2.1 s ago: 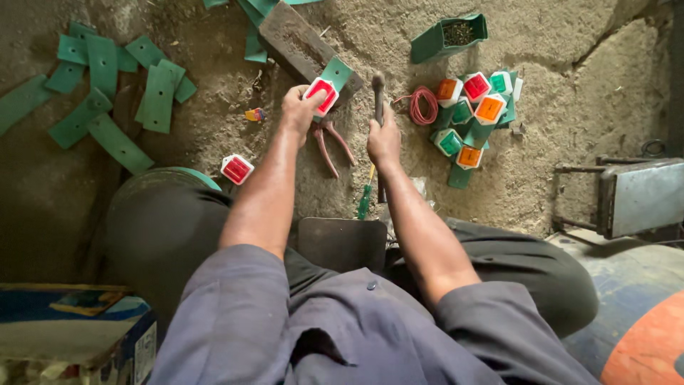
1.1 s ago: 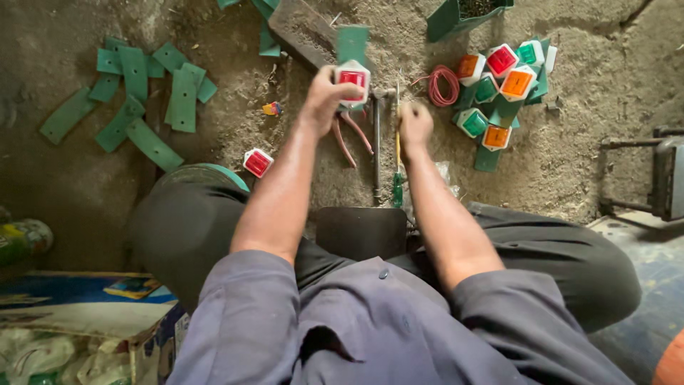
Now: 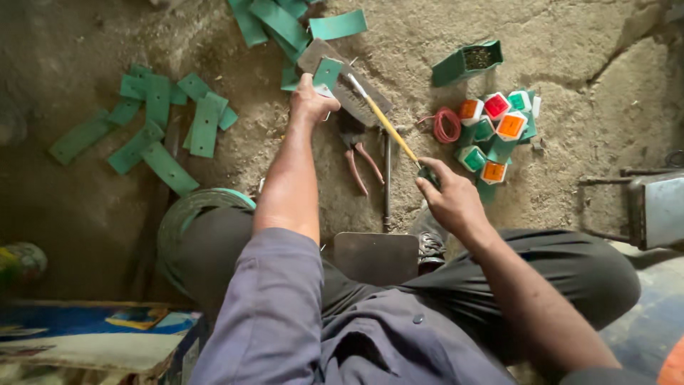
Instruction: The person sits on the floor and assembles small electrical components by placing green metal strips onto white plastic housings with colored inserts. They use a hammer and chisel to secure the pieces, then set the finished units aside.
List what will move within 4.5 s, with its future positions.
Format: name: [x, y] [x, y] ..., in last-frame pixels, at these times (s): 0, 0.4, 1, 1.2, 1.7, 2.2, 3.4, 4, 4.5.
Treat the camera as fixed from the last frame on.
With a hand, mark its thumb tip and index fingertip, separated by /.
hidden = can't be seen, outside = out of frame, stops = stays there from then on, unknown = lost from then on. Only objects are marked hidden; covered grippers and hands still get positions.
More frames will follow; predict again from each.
red and white light housing on green strip: [324, 83] [326, 87] [324, 86] [326, 87] [327, 94] [316, 90] [301, 85] stops
green-handled screwdriver with yellow shaft: [393, 133] [374, 139] [371, 140] [372, 143] [376, 151] [369, 147] [362, 144] [366, 143] [360, 140]
left hand: [335, 101]/[315, 80] [337, 103]/[320, 85] [332, 102]/[317, 83] [332, 104]/[317, 84] [331, 109]/[316, 85] [322, 101]/[310, 78] [312, 99]/[298, 76] [315, 106]/[299, 78] [315, 104]/[300, 75]
right hand: [417, 178]/[421, 157] [401, 183]/[404, 163] [398, 182]/[399, 163] [398, 183]/[397, 163] [395, 180]/[389, 166] [391, 174]/[391, 167] [386, 177]/[384, 163] stops

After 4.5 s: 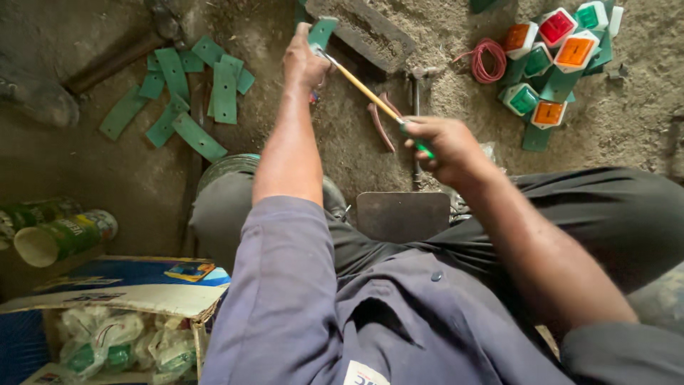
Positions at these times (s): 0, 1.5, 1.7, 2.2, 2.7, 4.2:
red and white light housing on green strip: [318, 44] [323, 50] [323, 41] [324, 41] [326, 43] [368, 32]
green-handled screwdriver with yellow shaft: [376, 101] [386, 103] [385, 104] [383, 98] [385, 91] [432, 31]
left hand: [334, 64]/[315, 33] [331, 63]/[317, 29] [330, 58]/[317, 29] [331, 62]/[314, 29] [335, 63]/[318, 28] [359, 4]/[361, 9]
right hand: [405, 135]/[402, 121] [418, 131]/[415, 116] [417, 127]/[410, 123] [413, 126]/[407, 113] [415, 133]/[413, 110] [418, 87]/[429, 66]

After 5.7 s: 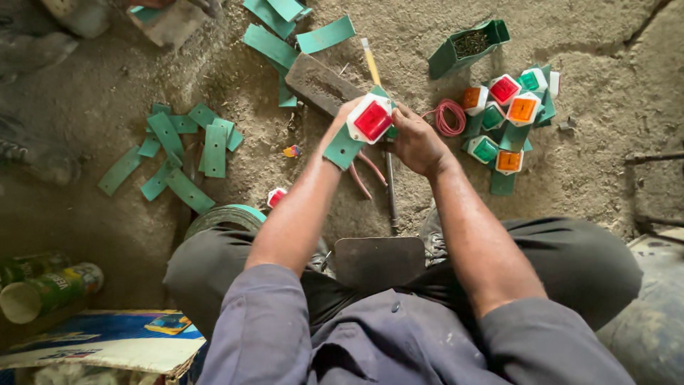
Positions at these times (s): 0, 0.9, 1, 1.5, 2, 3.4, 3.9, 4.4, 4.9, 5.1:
red and white light housing on green strip: [368, 122] [460, 40] [482, 19] outside outside outside outside outside outside outside
green-handled screwdriver with yellow shaft: [377, 82] outside outside outside [492, 32] [510, 37] [520, 23] [514, 20] [506, 41] [509, 15]
left hand: [375, 108]/[384, 100] [438, 81]/[428, 28] [451, 68]/[447, 20] [434, 35]/outside [437, 89]/[430, 64] [447, 81]/[448, 82] [465, 74]/[462, 57] [455, 71]/[459, 58] [446, 78]/[441, 64] [449, 71]/[452, 57]
right hand: [397, 109]/[377, 103] [522, 6]/outside outside outside outside outside outside outside outside outside

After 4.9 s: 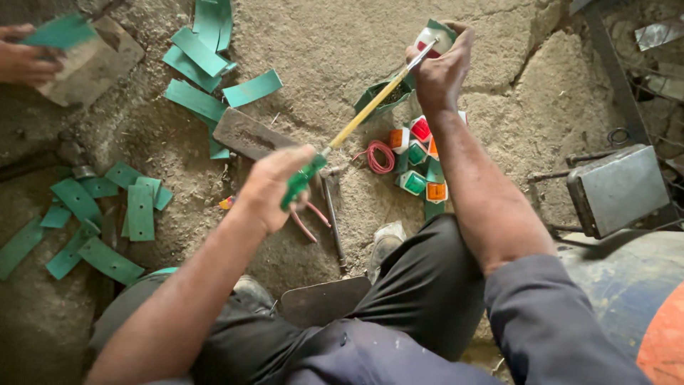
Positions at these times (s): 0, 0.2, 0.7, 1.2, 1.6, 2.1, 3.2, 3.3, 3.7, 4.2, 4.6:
red and white light housing on green strip: [432, 42] [432, 36] [426, 44] [418, 44] [416, 47] [412, 48] [410, 49] [412, 49] [413, 53] [411, 52] [408, 50]
green-handled screwdriver with yellow shaft: [359, 118] [352, 99] [354, 118] [360, 121] [355, 126] [342, 126] [348, 135] [342, 119] [338, 119] [335, 114] [328, 114]
left hand: [312, 153]/[307, 139] [312, 148]/[309, 137] [309, 157]/[307, 146] [323, 167]/[326, 161] [308, 158]/[316, 160] [309, 167]/[307, 160] [305, 168]/[307, 164] [308, 169]/[303, 151] [304, 165]/[300, 148] [300, 160]/[301, 146] [295, 159]/[292, 147]
right hand: [413, 47]/[444, 27] [410, 45]/[442, 25] [405, 48]/[436, 27] [401, 49]/[431, 28] [399, 55]/[428, 33] [394, 59]/[422, 35] [393, 57]/[421, 31] [392, 56]/[424, 28] [400, 58]/[417, 39] [394, 58]/[423, 33] [394, 63]/[417, 35]

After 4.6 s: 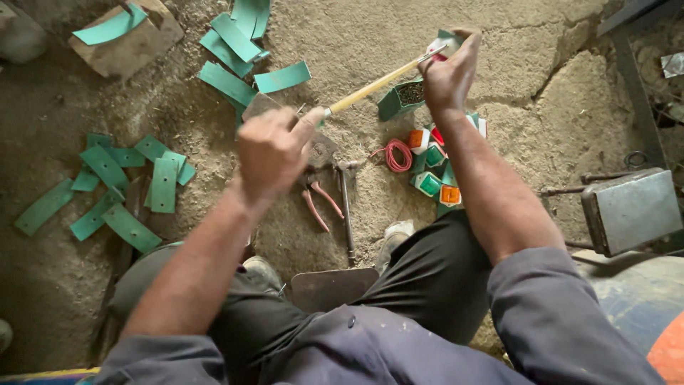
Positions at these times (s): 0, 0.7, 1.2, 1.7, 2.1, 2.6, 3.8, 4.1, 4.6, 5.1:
red and white light housing on green strip: [442, 48] [443, 46] [443, 45] [440, 51] [435, 56] [436, 50] [439, 54] [432, 57] [435, 52] [443, 51]
green-handled screwdriver with yellow shaft: [364, 92] [361, 92] [368, 117] [363, 96] [359, 97] [354, 101] [372, 112] [357, 112] [357, 90] [367, 99]
left hand: [327, 131]/[326, 119] [324, 135]/[330, 120] [325, 151]/[321, 134] [315, 136]/[317, 119] [323, 132]/[316, 118] [314, 136]/[322, 125] [327, 132]/[331, 126] [327, 134]/[318, 131] [328, 124]/[320, 116] [329, 132]/[330, 116]

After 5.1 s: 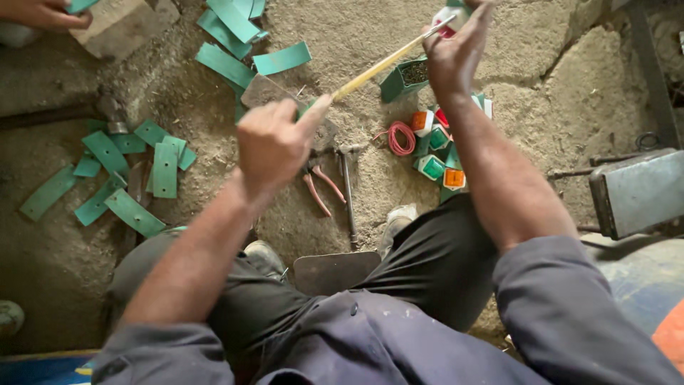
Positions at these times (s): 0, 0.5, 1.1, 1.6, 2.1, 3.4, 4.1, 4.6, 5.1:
green-handled screwdriver with yellow shaft: [367, 76] [376, 88] [378, 92] [371, 100] [378, 93] [371, 64] [382, 92] [373, 81] [366, 86]
left hand: [327, 113]/[328, 96] [333, 120]/[330, 99] [341, 134]/[338, 115] [328, 131]/[327, 115] [330, 130]/[331, 114] [330, 110]/[328, 106] [341, 131]/[336, 116] [334, 136]/[328, 123] [325, 133]/[322, 120]
right hand: [433, 25]/outside [430, 29]/outside [433, 31]/outside [427, 34]/[455, 9] [430, 31]/[460, 0] [432, 18]/outside [425, 23]/outside [421, 24]/outside [416, 34]/[462, 0]

